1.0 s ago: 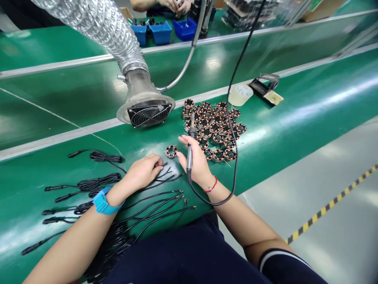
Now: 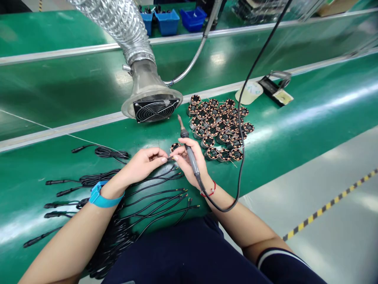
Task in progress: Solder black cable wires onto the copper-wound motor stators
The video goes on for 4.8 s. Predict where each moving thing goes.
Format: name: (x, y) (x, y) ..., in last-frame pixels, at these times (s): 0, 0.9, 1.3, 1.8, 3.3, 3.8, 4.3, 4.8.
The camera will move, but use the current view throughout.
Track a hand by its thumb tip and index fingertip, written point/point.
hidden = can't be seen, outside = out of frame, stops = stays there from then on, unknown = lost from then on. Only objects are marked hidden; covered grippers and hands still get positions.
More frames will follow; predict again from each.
soldering iron: (190, 154) (188, 156) (207, 165) (214, 176) (211, 173) (202, 165) (189, 152) (184, 151)
right hand: (174, 156)/(178, 141) (172, 159)/(176, 146) (193, 159)/(191, 145) (195, 171)/(197, 164) (194, 170)/(197, 162) (191, 166)/(193, 150) (177, 155)/(178, 136) (174, 154)/(175, 138)

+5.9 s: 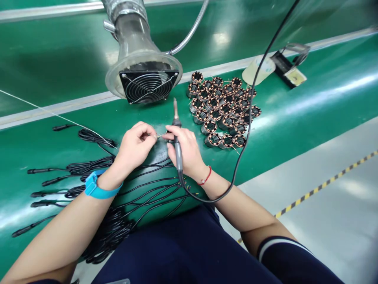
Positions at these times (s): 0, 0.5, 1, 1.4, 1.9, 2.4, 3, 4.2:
soldering iron: (178, 144) (189, 138) (192, 138) (211, 165) (214, 169) (215, 167) (208, 154) (188, 143)
bundled black cable: (96, 137) (101, 137) (104, 137) (107, 137) (110, 137) (111, 138) (110, 138) (106, 138)
left hand: (155, 137)/(155, 139) (165, 138)/(166, 141) (167, 137)/(169, 140) (168, 136)/(169, 140) (169, 136)/(169, 140) (170, 135)/(169, 138) (169, 135)/(169, 138) (166, 135)/(166, 137)
right hand: (170, 144)/(164, 128) (181, 137)/(180, 118) (182, 136)/(181, 118) (196, 159)/(200, 148) (193, 162)/(198, 153) (194, 160)/(200, 151) (189, 142)/(186, 129) (175, 141)/(177, 124)

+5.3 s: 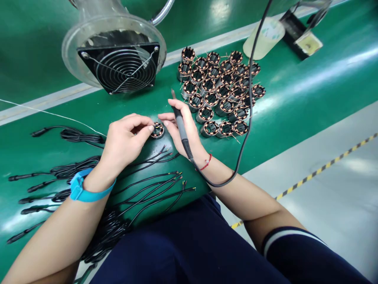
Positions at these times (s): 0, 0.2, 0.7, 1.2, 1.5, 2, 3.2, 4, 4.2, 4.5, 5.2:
soldering iron: (181, 129) (183, 128) (173, 131) (199, 140) (212, 158) (213, 157) (176, 133) (172, 137) stops
copper-wound motor stator: (157, 130) (156, 132) (155, 137) (156, 137) (156, 137) (156, 137) (156, 137) (154, 138) (155, 137) (157, 138) (156, 143)
left hand: (151, 127)/(155, 128) (151, 127)/(153, 127) (150, 131)/(154, 133) (152, 131)/(154, 136) (153, 130)/(155, 136) (153, 130)/(155, 134) (153, 130)/(154, 132) (150, 137)/(145, 138) (151, 134)/(149, 136) (160, 136)/(157, 137) (152, 139)/(159, 139)
right hand: (165, 122)/(168, 102) (162, 121)/(167, 103) (160, 127)/(154, 110) (180, 133)/(176, 111) (189, 151)/(190, 142) (188, 150)/(189, 140) (164, 132)/(157, 114) (164, 139)/(156, 119) (165, 136)/(155, 120) (167, 137)/(158, 118) (163, 137)/(154, 119)

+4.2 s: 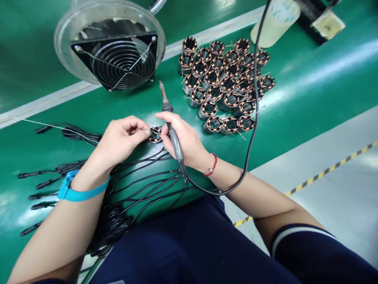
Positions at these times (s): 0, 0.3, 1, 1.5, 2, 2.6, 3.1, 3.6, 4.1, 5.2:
soldering iron: (172, 133) (174, 131) (172, 131) (179, 129) (176, 133) (175, 136) (171, 136) (176, 133) (177, 132) (189, 127)
copper-wound motor stator: (155, 134) (158, 135) (157, 140) (161, 136) (159, 138) (159, 139) (159, 140) (161, 143) (161, 142) (118, 126)
bundled black cable: (80, 135) (82, 136) (82, 133) (79, 132) (80, 132) (81, 133) (82, 133) (81, 134) (83, 133) (52, 123)
left hand: (152, 132)/(150, 133) (161, 133)/(158, 135) (153, 136)/(159, 137) (146, 131)/(145, 134) (151, 132)/(153, 133) (151, 135)/(151, 139) (150, 134)/(153, 137) (154, 137)/(153, 138) (154, 136)/(154, 136) (111, 110)/(109, 120)
right hand: (165, 133)/(155, 117) (168, 134)/(158, 115) (164, 134)/(153, 116) (165, 127)/(161, 109) (165, 133)/(156, 114) (162, 137)/(153, 118) (162, 135)/(151, 119) (162, 134)/(157, 110) (164, 134)/(156, 112) (175, 128)/(170, 101)

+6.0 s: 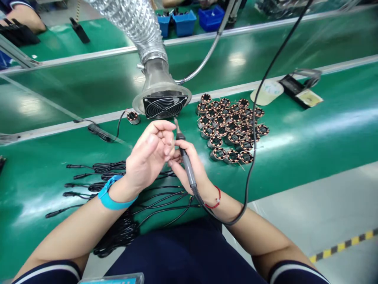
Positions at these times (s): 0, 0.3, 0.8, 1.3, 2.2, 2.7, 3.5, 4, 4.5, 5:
soldering iron: (186, 162) (208, 159) (223, 159) (192, 150) (190, 156) (192, 154) (192, 155) (196, 149) stops
copper-wound motor stator: (218, 155) (218, 155) (217, 152) (177, 154) stops
left hand: (161, 127)/(175, 127) (181, 161)/(181, 161) (165, 161)/(164, 164) (169, 157)/(169, 158) (174, 159)/(177, 148) (173, 158)/(175, 148) (173, 159)/(175, 148) (173, 159)/(177, 148) (173, 160)/(177, 147) (172, 161)/(173, 145)
right hand: (167, 163)/(172, 143) (185, 155)/(197, 138) (217, 158)/(213, 145) (186, 153)/(179, 138) (186, 158)/(180, 148) (184, 157)/(182, 143) (176, 155)/(179, 140) (187, 149)/(185, 135) (176, 146)/(181, 135) (181, 146)/(187, 133)

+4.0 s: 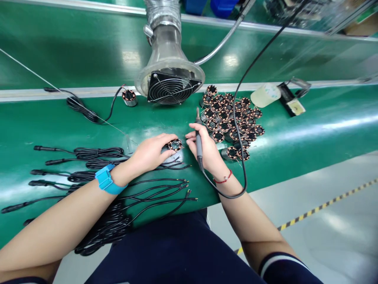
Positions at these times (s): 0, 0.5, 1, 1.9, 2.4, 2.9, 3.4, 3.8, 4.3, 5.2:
soldering iron: (199, 142) (200, 142) (200, 140) (197, 144) (204, 150) (202, 150) (202, 150) (196, 152) (221, 175) (219, 174)
left hand: (173, 150)/(178, 139) (173, 151)/(178, 138) (173, 152)/(175, 135) (173, 157)/(170, 156) (173, 151)/(169, 152) (174, 148)/(171, 151) (179, 150)/(173, 163) (171, 148)/(166, 153) (169, 146)/(166, 150) (168, 144)/(166, 149)
right hand: (190, 141)/(190, 125) (182, 136)/(186, 124) (186, 137)/(194, 123) (179, 149)/(191, 125) (189, 148)/(196, 131) (183, 148)/(191, 129) (184, 149)/(192, 131) (184, 148)/(186, 132) (201, 168)/(201, 161) (198, 167)/(200, 161)

